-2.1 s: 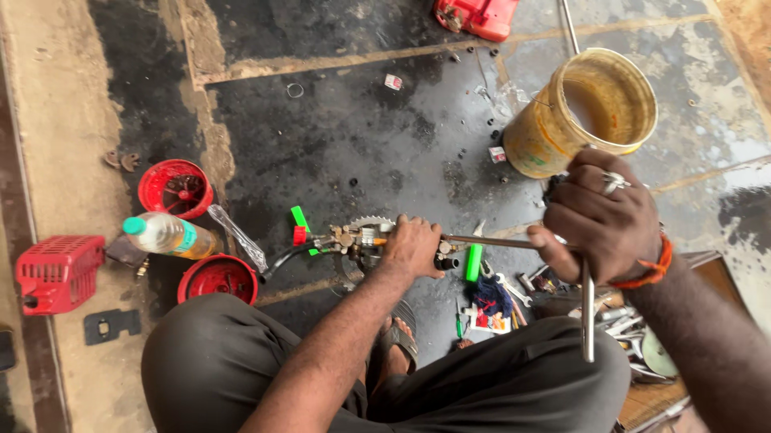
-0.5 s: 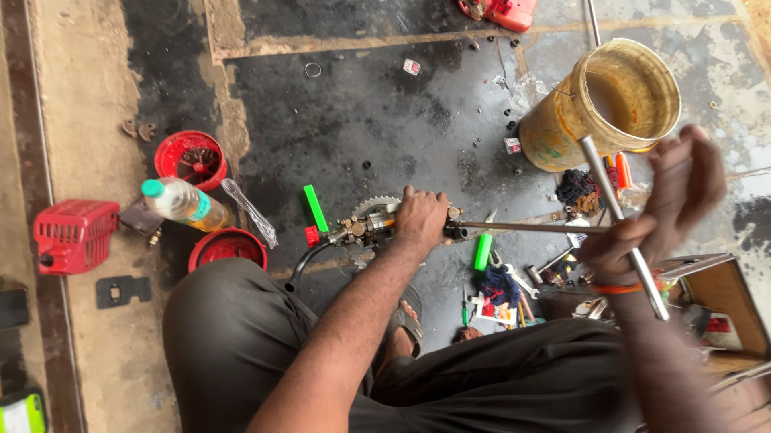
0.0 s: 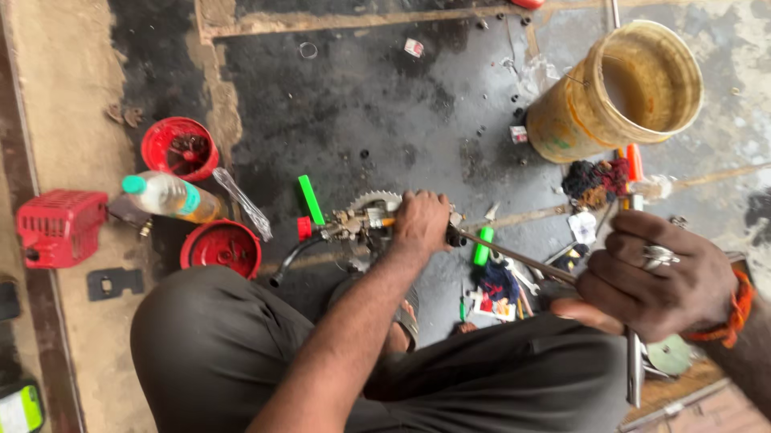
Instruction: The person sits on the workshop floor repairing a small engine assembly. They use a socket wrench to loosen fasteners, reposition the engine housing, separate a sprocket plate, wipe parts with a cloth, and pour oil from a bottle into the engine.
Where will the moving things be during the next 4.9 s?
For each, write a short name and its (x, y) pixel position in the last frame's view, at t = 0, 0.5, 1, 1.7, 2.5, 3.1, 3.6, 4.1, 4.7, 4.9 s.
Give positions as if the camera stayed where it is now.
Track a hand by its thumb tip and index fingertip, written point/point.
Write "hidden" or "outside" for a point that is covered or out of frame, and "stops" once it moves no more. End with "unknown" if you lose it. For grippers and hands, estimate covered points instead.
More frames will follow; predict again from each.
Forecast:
T-handle socket wrench: (554, 272) (571, 260) outside (454, 333) (430, 359) stops
metal engine pump assembly with red knob: (385, 224) (383, 224) (380, 220) (397, 224) (397, 224) (397, 217) (406, 236) (390, 392) (401, 291) (380, 243)
left hand: (450, 251)/(437, 205) (448, 251)/(435, 204) (438, 230)/(433, 166) (321, 205)/(294, 186) (358, 224)/(331, 203) (304, 185)/(306, 182) (351, 244)/(327, 185) outside/(430, 418) (383, 359)/(366, 282) (382, 273)/(341, 217)
right hand: (554, 305)/(606, 278) (629, 240)/(617, 247) outside/(688, 249) (464, 214)/(441, 238) (443, 239)/(433, 249) (428, 230)/(396, 230) (460, 225)/(420, 232) (422, 292)/(383, 291) (439, 230)/(398, 241) (468, 215)/(451, 224)

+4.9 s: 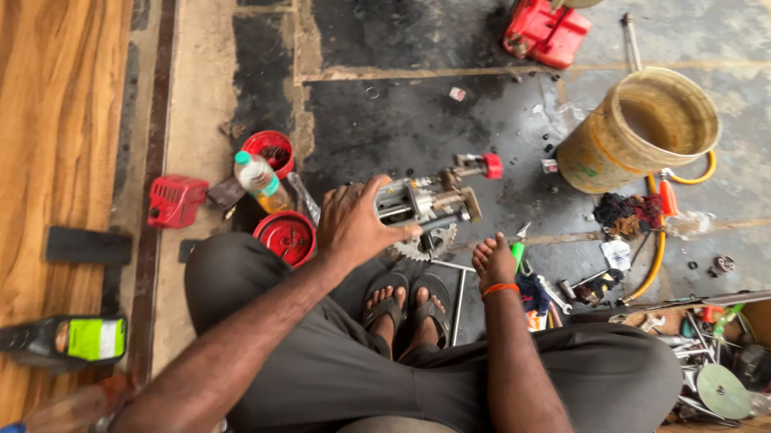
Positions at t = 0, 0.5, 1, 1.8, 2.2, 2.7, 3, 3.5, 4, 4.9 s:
metal engine pump assembly with red knob: (416, 202) (432, 206) (424, 212) (430, 229) (427, 227) (428, 235) (429, 226) (429, 223) (428, 223) (429, 231)
left hand: (416, 232)/(387, 182) (434, 228)/(409, 184) (425, 236)/(405, 190) (433, 259)/(410, 206) (432, 256)/(408, 205) (425, 265)/(414, 209) (429, 254)/(415, 205) (431, 250)/(414, 194) (432, 254)/(411, 184) (415, 263)/(408, 208)
right hand: (497, 220)/(481, 228) (441, 244)/(446, 232) (435, 261)/(447, 246) (445, 256)/(441, 247) (441, 242)/(436, 240) (449, 247)/(443, 246) (449, 243)/(442, 240) (442, 242)/(435, 241) (441, 233)/(432, 237) (440, 236)/(436, 237)

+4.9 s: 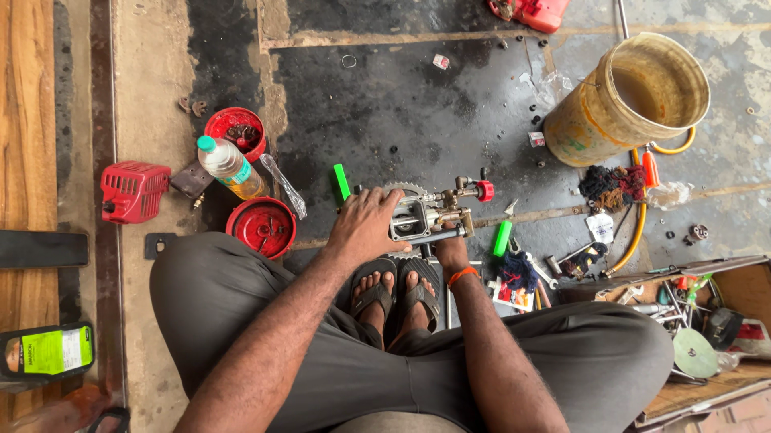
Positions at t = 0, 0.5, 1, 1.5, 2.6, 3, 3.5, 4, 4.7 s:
metal engine pump assembly with red knob: (419, 216) (419, 215) (418, 220) (422, 213) (433, 212) (440, 214) (439, 220) stops
left hand: (406, 251)/(397, 193) (409, 250)/(399, 190) (407, 258)/(398, 195) (425, 245)/(399, 194) (424, 241)/(415, 190) (433, 242)/(423, 192) (432, 251)/(423, 197) (434, 256)/(420, 183) (435, 253)/(425, 203)
right hand: (428, 219)/(425, 220) (430, 220)/(425, 216) (428, 221)/(424, 217) (431, 223)/(426, 213) (433, 218)/(437, 208) (451, 211)/(445, 203) (456, 210)/(442, 200) (458, 215)/(449, 213) (495, 207)/(477, 213)

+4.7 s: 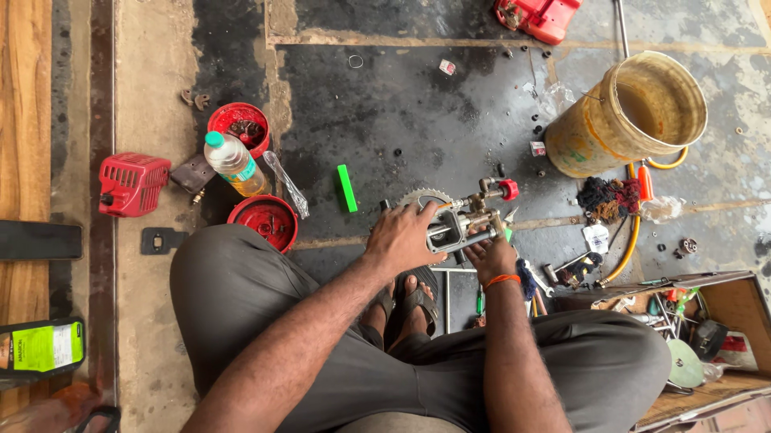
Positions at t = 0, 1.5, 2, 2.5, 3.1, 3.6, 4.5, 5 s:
metal engine pump assembly with red knob: (447, 227) hidden hidden (469, 291) (458, 274) (465, 290) (458, 269) (458, 269)
silver sprocket with bolt legs: (426, 204) (426, 204) (426, 204) (426, 204) (426, 204) (426, 204) (420, 207) (468, 161)
dark round toothed disc: hidden outside outside outside outside outside outside (152, 420)
left hand: (440, 259)/(431, 209) (302, 273)/(231, 225) (227, 280)/(210, 287) (260, 253)/(245, 256) (254, 287)/(248, 285) (229, 283)/(241, 276) outside unknown

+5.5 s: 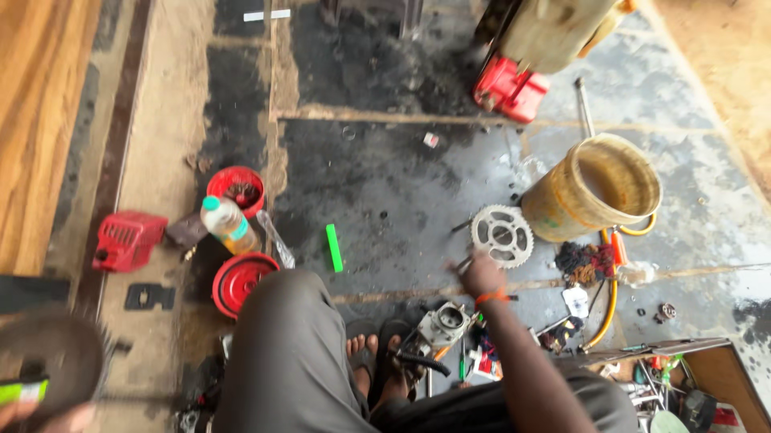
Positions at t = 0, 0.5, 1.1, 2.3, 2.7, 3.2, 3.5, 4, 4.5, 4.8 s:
metal engine pump assembly with red knob: (438, 333) (443, 335) (524, 311) (429, 318) (404, 267) (415, 267) (403, 281) (404, 268) stops
dark round toothed disc: (42, 367) (300, 148) (393, 266) stops
left hand: (108, 384)/(98, 379) (348, 204)/(309, 193) (407, 305)/(392, 281) (421, 340)/(397, 291) (388, 257)/(370, 255) (358, 242)/(373, 263) (350, 257)/(367, 278) (347, 252)/(360, 274) (407, 278)/(368, 234) (415, 300)/(388, 238)
right hand: (441, 264)/(472, 244) (427, 328)/(450, 301) (515, 313)/(561, 295) (487, 267)/(498, 262) (491, 259)/(466, 258) (502, 252)/(495, 243) (454, 256)/(459, 250) (436, 253)/(453, 239) (453, 279)/(447, 282) (427, 283)/(423, 283)

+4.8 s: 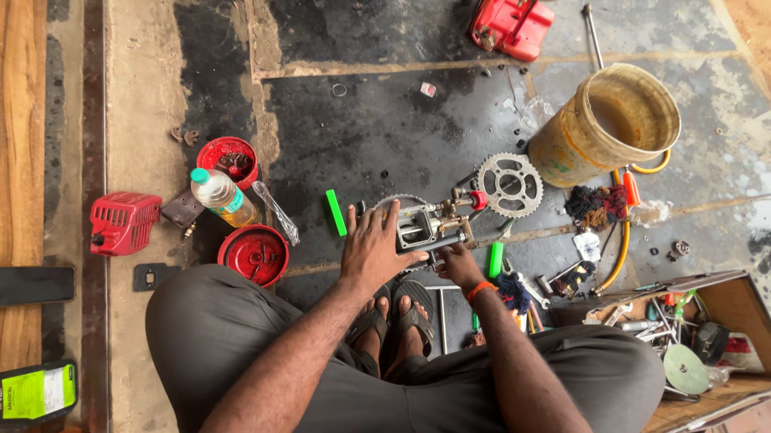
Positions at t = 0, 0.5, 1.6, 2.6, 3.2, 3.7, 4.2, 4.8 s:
metal engine pump assembly with red knob: (417, 227) (420, 224) (430, 222) (398, 227) (413, 231) (413, 233) (411, 225) (407, 237)
left hand: (425, 258)/(392, 197) (434, 248)/(399, 205) (438, 246)/(409, 210) (401, 253)/(379, 206) (419, 257)/(394, 209) (414, 257)/(396, 204) (417, 249)/(394, 205) (412, 258)/(389, 214)
right hand: (436, 240)/(431, 240) (423, 243)/(416, 240) (427, 214)/(416, 222) outside (518, 299)/(516, 289) (432, 221)/(422, 224) (427, 225)/(418, 225) (429, 243)/(414, 247)

